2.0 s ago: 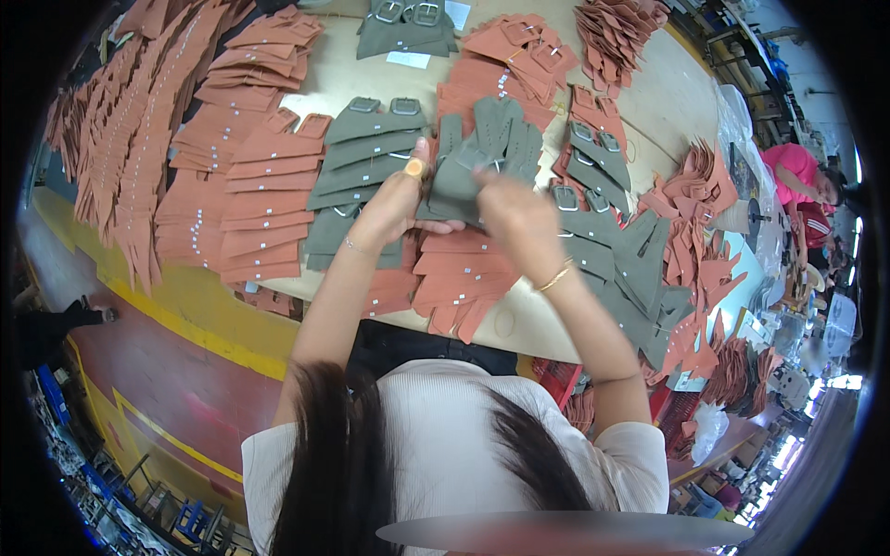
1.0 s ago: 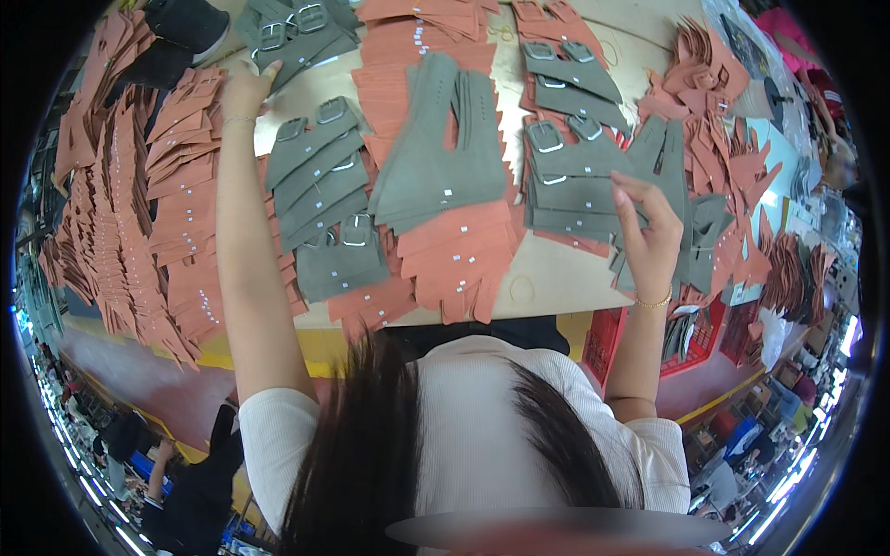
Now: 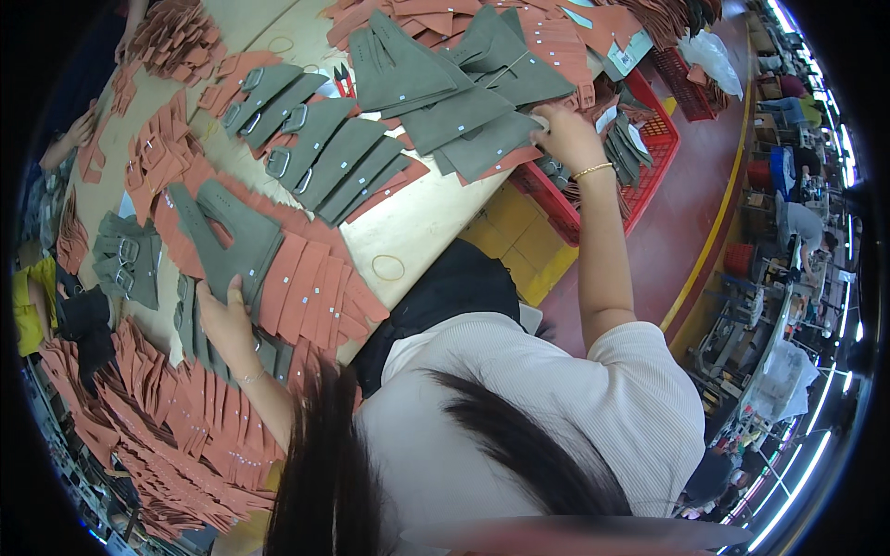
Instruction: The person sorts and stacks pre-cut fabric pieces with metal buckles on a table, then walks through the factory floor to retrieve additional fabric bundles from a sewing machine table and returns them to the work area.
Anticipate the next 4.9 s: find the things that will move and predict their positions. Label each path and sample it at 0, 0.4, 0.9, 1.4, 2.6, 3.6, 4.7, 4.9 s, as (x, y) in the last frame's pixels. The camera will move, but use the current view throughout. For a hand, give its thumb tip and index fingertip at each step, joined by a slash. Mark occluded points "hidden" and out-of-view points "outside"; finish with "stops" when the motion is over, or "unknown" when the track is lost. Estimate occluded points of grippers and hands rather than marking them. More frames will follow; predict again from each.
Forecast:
green fabric piece with two straps: (494, 143) (501, 120) (212, 219) (241, 254) (247, 257) (244, 253) (244, 261) hidden
green fabric piece with two buckles: hidden hidden hidden hidden hidden hidden (188, 202) (237, 262)
left hand: (234, 278)/(219, 282) (227, 288)/(238, 284) (202, 299)/(237, 284) (221, 286)/(241, 285) (232, 283)/(245, 282) (231, 283)/(245, 284) (208, 289)/(250, 271) (207, 282)/(252, 269)
right hand: (535, 129)/(539, 115) (543, 114)/(555, 105) (255, 142)/(260, 93) (270, 244)/(272, 221) (314, 106)/(305, 100) (387, 195)/(384, 187) (231, 203)/(217, 205) (261, 270)/(252, 272)

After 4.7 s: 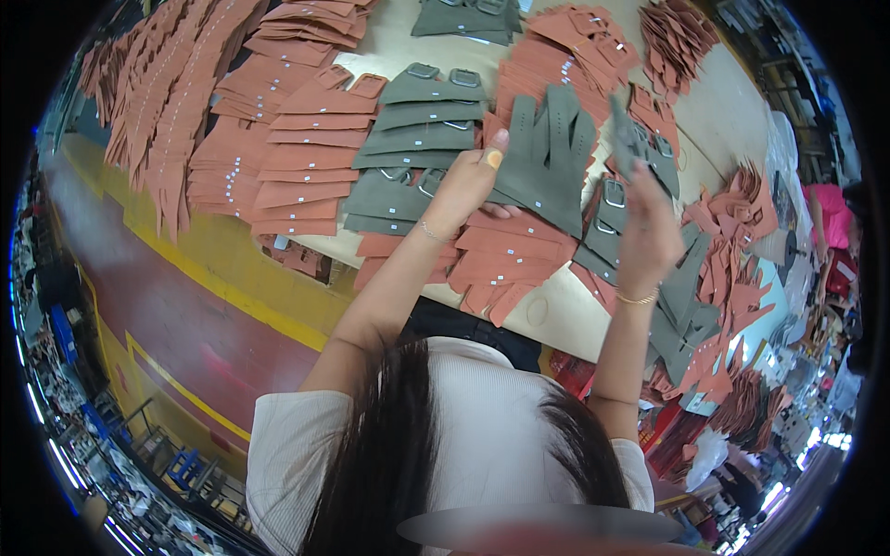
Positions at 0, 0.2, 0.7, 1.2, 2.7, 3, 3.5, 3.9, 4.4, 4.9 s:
stack of green fabric pieces: (542, 167) (544, 155) (571, 127) (560, 136) (473, 4) stops
green fabric piece with two buckles: (629, 142) (541, 171) (551, 167) (561, 162) hidden hidden hidden hidden hidden hidden
green fabric piece with two buckles: hidden hidden (404, 139) (400, 144) (471, 19) stops
green fabric piece with two straps: hidden hidden hidden hidden hidden hidden (646, 320) (646, 320) (715, 348) (505, 164)
left hand: (507, 134)/(516, 175) (520, 137)/(519, 178) (527, 175)/(522, 174) (537, 181)/(531, 165) (447, 12)/(441, 8) (425, 21)/(396, 14) (505, 169)/(492, 131) (502, 161)/(493, 128) (497, 152)/(487, 157) (488, 116)/(496, 162)
right hand: (630, 192)/(632, 182) (537, 201)/(535, 191) (468, 134)/(461, 123) (441, 147)/(437, 132) (611, 232)/(616, 227) (649, 252)/(654, 248) (704, 351)/(709, 347) (679, 365)/(683, 363) (732, 347)/(737, 354) (560, 210)/(568, 190)

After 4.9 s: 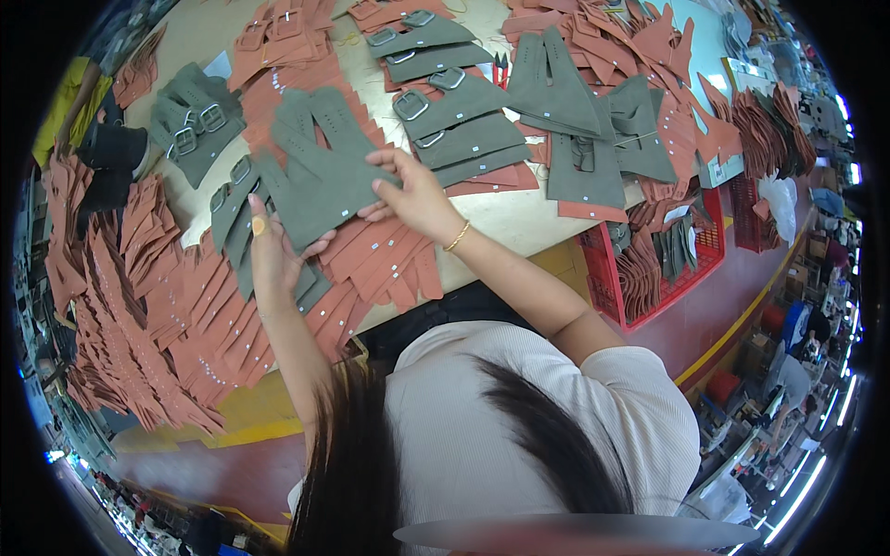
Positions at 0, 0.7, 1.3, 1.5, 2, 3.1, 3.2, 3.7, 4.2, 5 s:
stack of green fabric pieces: (327, 160) (330, 162) (328, 167) (329, 166) (329, 167) (307, 141) (318, 152) (331, 152) (328, 164) (310, 160)
green fabric piece with two straps: (320, 188) (334, 174) (344, 178) (348, 174) (351, 173) hidden hidden hidden hidden hidden
green fabric piece with two buckles: (434, 60) (434, 60) (414, 64) (412, 68) (411, 55) (317, 167) (324, 174) (334, 176) (337, 182) hidden
green fabric piece with two buckles: hidden hidden hidden hidden hidden (272, 310) (272, 310) (271, 302) (285, 287) (310, 194)
left hand: (253, 194)/(307, 199) (306, 202)/(311, 199) (308, 200)/(318, 197) (303, 197)/(321, 196) (304, 195)/(322, 191) (311, 184)/(313, 175) (314, 179)/(319, 177) (310, 173)/(329, 175) (294, 184)/(323, 189) (288, 188)/(314, 186)
right hand: (374, 178)/(369, 153) (410, 142)/(409, 126) (432, 72)/(426, 61) (435, 71)/(430, 62) (439, 56)/(434, 47) (264, 268)/(257, 259) (284, 281)/(276, 273) (303, 306)/(303, 304) (303, 317)/(303, 308) (346, 214)/(340, 205)

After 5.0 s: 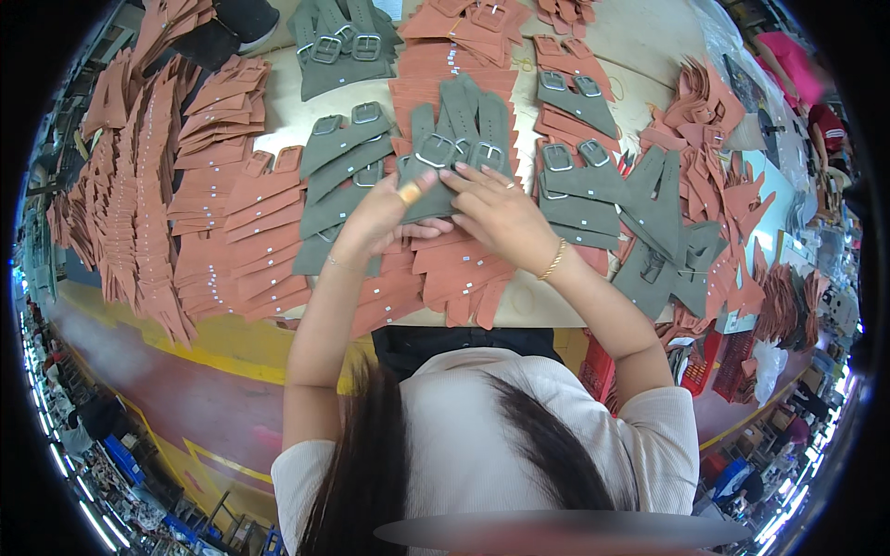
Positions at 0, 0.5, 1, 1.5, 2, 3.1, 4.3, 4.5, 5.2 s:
stack of green fabric pieces: (456, 150) (340, 44) stops
green fabric piece with two buckles: (442, 181) (342, 61) (339, 71) stops
stack of green fabric pieces: hidden (461, 164) (461, 164) (461, 164) (458, 153) (424, 168) (464, 168) stops
green fabric piece with two straps: hidden hidden hidden (656, 284) (652, 288) (454, 155) (449, 177) (452, 176) (470, 178)
green fabric piece with two buckles: (578, 101) (578, 101) (578, 101) (578, 101) (578, 101) (578, 101) (578, 101) (564, 92) (571, 82)
left hand: (426, 162)/(435, 172) (317, 73)/(312, 67) (323, 89)/(299, 84) (425, 181)/(398, 160) (427, 169)/(418, 171) (374, 150)/(410, 182) (418, 172)/(423, 181) (422, 173)/(426, 182) (433, 171)/(443, 185)
right hand: (461, 217)/(461, 206) (562, 189)/(564, 180) (658, 215)/(659, 207) (716, 282)/(721, 274) (681, 279)/(684, 277) (526, 190)/(515, 168) (583, 190)/(592, 179) (569, 118)/(577, 102) (585, 97)/(586, 88)

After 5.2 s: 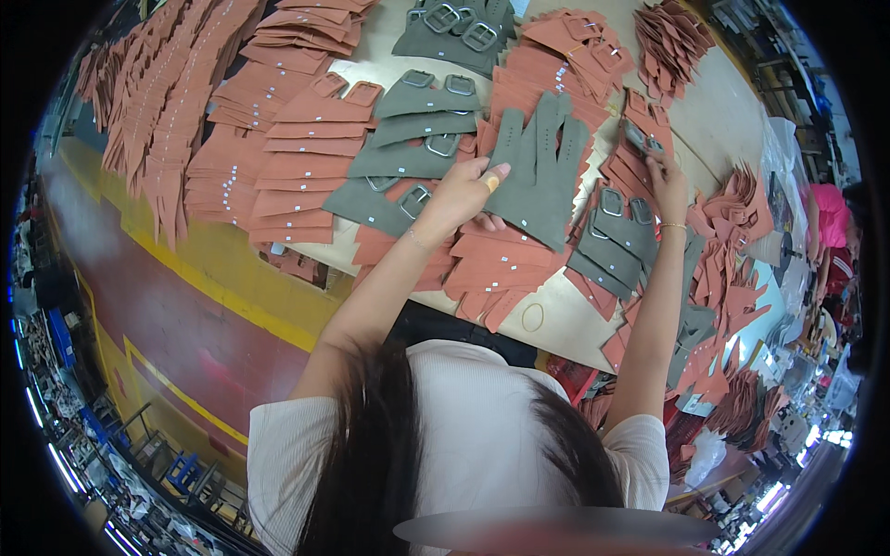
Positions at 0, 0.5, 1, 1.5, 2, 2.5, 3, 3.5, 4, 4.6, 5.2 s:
stack of green fabric pieces: (537, 174) (537, 156) (547, 168) (531, 161) (501, 52) (446, 29) (456, 18) stops
green fabric piece with two buckles: (642, 142) (531, 173) (532, 196) hidden hidden hidden hidden hidden hidden hidden hidden
green fabric piece with two buckles: (428, 95) (428, 95) (418, 83) (521, 179) (506, 81) (441, 44) stops
stack of green fabric pieces: hidden hidden hidden hidden (530, 168) (530, 168) (530, 168) (530, 168) (531, 153) (525, 166) (494, 176)
green fabric piece with two straps: hidden hidden hidden hidden hidden hidden hidden hidden (652, 330) (664, 331) (564, 151)
left hand: (506, 166)/(505, 182) (508, 164)/(512, 180) (504, 176)/(508, 175) (497, 139)/(510, 174) (473, 68)/(469, 43) (418, 43)/(393, 36) (461, 75)/(468, 53) (488, 159)/(467, 137) (507, 157)/(496, 153) (490, 162)/(485, 168) (472, 124)/(483, 159)
right hand: (650, 160)/(653, 153) (514, 191)/(519, 181) (439, 92)/(442, 83) (533, 208)/(538, 209) (604, 226)/(607, 223) (594, 242)/(598, 236) (649, 286)/(654, 282) (695, 338)/(699, 335) (666, 304)/(678, 303) (662, 301)/(675, 305) (605, 194)/(608, 203)

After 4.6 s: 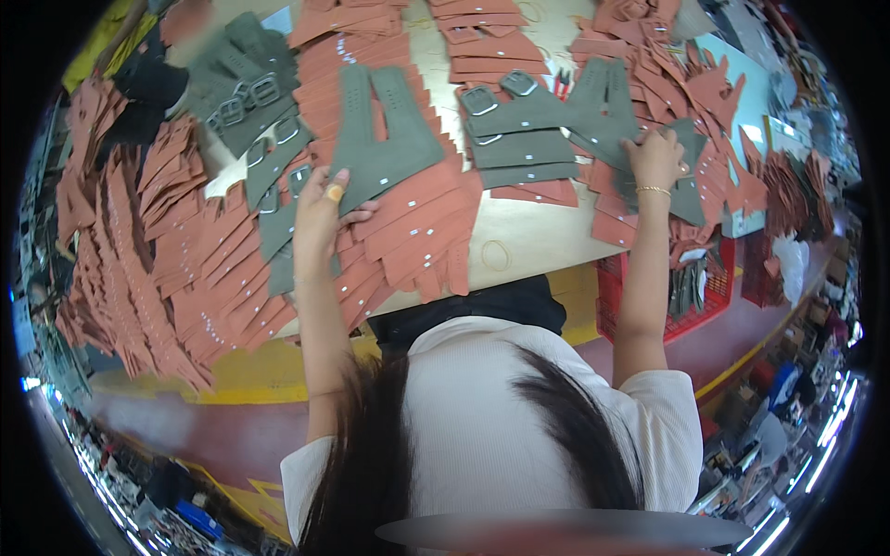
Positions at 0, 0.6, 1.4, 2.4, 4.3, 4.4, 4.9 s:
stack of green fabric pieces: (382, 139) (360, 172) (379, 142) (390, 114) (182, 211) (207, 132) (258, 93)
green fabric piece with two straps: (651, 174) (359, 117) (379, 153) hidden hidden hidden hidden
green fabric piece with two buckles: hidden (553, 169) (515, 170) (337, 171) hidden hidden hidden
green fabric piece with two buckles: (274, 160) (274, 160) (274, 160) (274, 160) (212, 210) (237, 136) (276, 108)
green fabric piece with two straps: hidden hidden hidden hidden (258, 111) (308, 18) (457, 36)
left hand: (343, 168)/(349, 173) (295, 161)/(341, 168) (341, 165)/(352, 166) (372, 159)/(376, 154) (171, 251)/(171, 224) (186, 181)/(188, 158) (245, 131)/(227, 135)
right hand: (626, 146)/(642, 140) (433, 111)/(451, 113) (554, 178)/(549, 170) (340, 173)/(335, 164) (278, 101)/(279, 92) (333, 6)/(333, 5) (488, 36)/(482, 30)

